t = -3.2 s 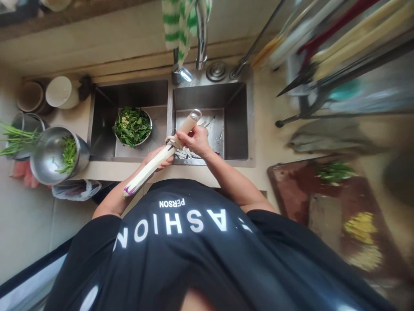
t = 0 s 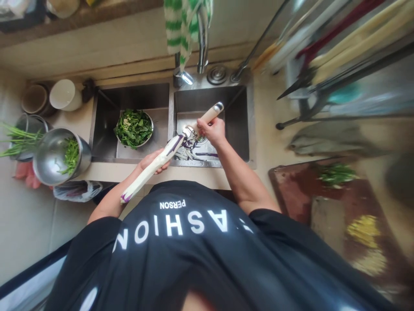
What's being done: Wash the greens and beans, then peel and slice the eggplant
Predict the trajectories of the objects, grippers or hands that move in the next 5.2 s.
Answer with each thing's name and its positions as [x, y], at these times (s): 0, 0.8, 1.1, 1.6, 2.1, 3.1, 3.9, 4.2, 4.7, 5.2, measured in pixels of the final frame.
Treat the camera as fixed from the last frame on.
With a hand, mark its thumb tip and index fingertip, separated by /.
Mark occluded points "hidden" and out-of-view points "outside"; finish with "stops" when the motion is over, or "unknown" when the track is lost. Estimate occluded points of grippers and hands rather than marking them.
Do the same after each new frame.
long peeled eggplant: [153, 167] [156, 167] [154, 166] [153, 166] [152, 164] [160, 156] [155, 160] [151, 158] [148, 163] [147, 149]
white vegetable peeler: [204, 119] [203, 117] [204, 117] [206, 117] [202, 120] [188, 116] [195, 117] [202, 123] outside [214, 118]
left hand: [165, 147]/[173, 159] [164, 155]/[171, 151] [161, 150]/[169, 159] [163, 146]/[165, 162] [156, 142]/[168, 155] [157, 134]/[169, 138] [166, 149]/[169, 138] [159, 148]/[159, 136] [152, 152]/[151, 138] [157, 152]/[156, 143]
right hand: [194, 119]/[201, 124] [190, 114]/[198, 121] [193, 113]/[199, 122] [193, 116]/[201, 121] [193, 116]/[199, 125] [184, 107]/[180, 119] [190, 112]/[194, 121] [197, 126]/[206, 125] outside [212, 108]/[216, 112]

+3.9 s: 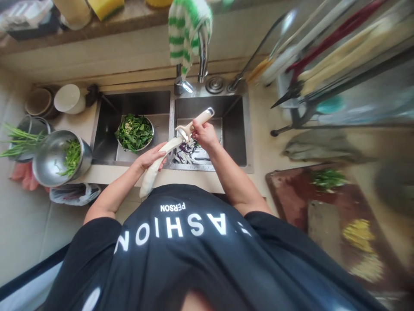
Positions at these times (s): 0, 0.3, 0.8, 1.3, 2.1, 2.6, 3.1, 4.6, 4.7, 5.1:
long peeled eggplant: [156, 163] [152, 161] [149, 165] [149, 152] [151, 143] [148, 147] [144, 156] [136, 185] stops
white vegetable peeler: [196, 123] [202, 128] outside [214, 123] [216, 135] [216, 138] [220, 142] stops
bunch of purple and white eggplant peels: [186, 153] [186, 153] [186, 153] [186, 153] [186, 153] [186, 153] hidden [191, 164] stops
left hand: [167, 152]/[170, 143] [161, 151]/[161, 140] [154, 155]/[153, 142] [159, 155]/[158, 147] [162, 137]/[157, 136] [158, 144]/[152, 145] [152, 149]/[146, 150] [144, 178]/[138, 175] stops
right hand: [191, 118]/[195, 127] [197, 132]/[206, 131] outside [212, 115]/[215, 119] unknown

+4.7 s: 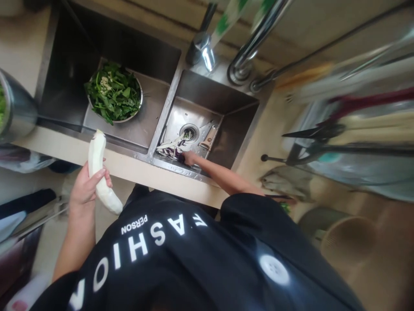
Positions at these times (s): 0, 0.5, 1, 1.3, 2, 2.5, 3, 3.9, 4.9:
long peeled eggplant: [98, 175] [99, 176] [103, 175] [105, 172] [103, 171] [102, 173] [99, 177] [84, 199] [35, 246]
bunch of purple and white eggplant peels: [172, 150] [173, 151] [173, 151] [173, 151] [172, 150] [166, 147] [166, 154] [201, 138] [19, 165]
left hand: [109, 171]/[104, 160] [110, 174]/[105, 164] [112, 172]/[107, 161] [115, 168]/[111, 159] [112, 170]/[108, 159] [111, 171]/[107, 161] [108, 175]/[103, 165] [95, 201]/[90, 189] [37, 239]/[44, 235]
right hand: [183, 156]/[182, 149] [179, 133]/[187, 131] unknown

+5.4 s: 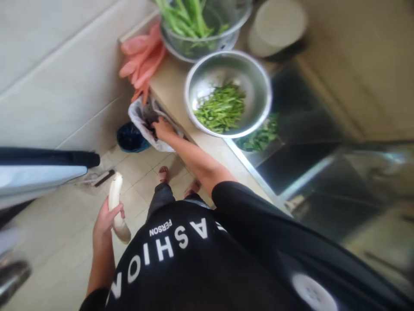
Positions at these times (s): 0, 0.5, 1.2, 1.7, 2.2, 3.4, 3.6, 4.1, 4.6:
long peeled eggplant: [115, 208] [165, 174] [264, 199] [273, 198] [273, 201] [268, 198] [268, 199] [274, 203] [259, 212]
small clump of peel scraps: hidden hidden hidden hidden [245, 183] [317, 208] [290, 218] [272, 196] [255, 187]
left hand: [124, 204]/[120, 199] [175, 186]/[164, 176] [273, 211]/[255, 195] [283, 211]/[263, 194] [281, 211]/[264, 201] [278, 211]/[258, 192] [277, 211]/[259, 189] [283, 213]/[265, 198] [271, 220]/[250, 200]
right hand: [154, 129]/[150, 127] [255, 178]/[245, 167] [296, 166]/[291, 160] [262, 193]/[261, 188] [245, 186]/[242, 178] [317, 209]/[306, 205] [282, 216]/[286, 218] [271, 199]/[263, 197] [256, 189]/[251, 188]

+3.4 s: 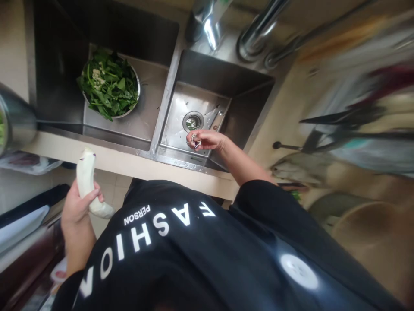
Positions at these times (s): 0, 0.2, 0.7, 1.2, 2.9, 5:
long peeled eggplant: [87, 186] [88, 186] [91, 187] [86, 201] hidden hidden
small clump of peel scraps: [194, 141] [200, 155] [182, 144] [174, 141] hidden hidden
left hand: [102, 189]/[93, 179] [102, 190]/[94, 177] [105, 190]/[97, 182] [99, 200]/[92, 190] unknown
right hand: [190, 143]/[189, 142] [192, 158]/[197, 157] [180, 148]/[177, 149] [174, 143]/[173, 144] [51, 178]/[51, 180] [215, 114]/[221, 115]

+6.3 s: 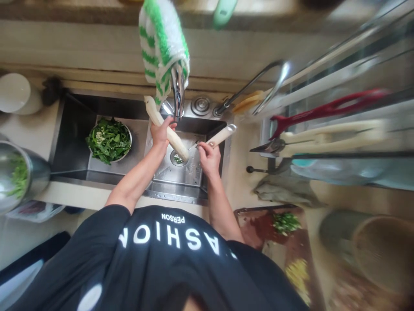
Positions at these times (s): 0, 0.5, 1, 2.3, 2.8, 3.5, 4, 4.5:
long peeled eggplant: [166, 130] [194, 155] [192, 157] [161, 140] [170, 133] [186, 158] [189, 170] [187, 171]
white vegetable peeler: [217, 139] [192, 162] [201, 151] [171, 137] [202, 144] hidden hidden hidden
right hand: [195, 148]/[197, 146] [182, 168]/[184, 165] [182, 169]/[184, 164] [170, 131]/[171, 128] [197, 140]/[202, 140] [191, 147]/[189, 150] [185, 157]/[176, 159] [180, 159]/[181, 163]

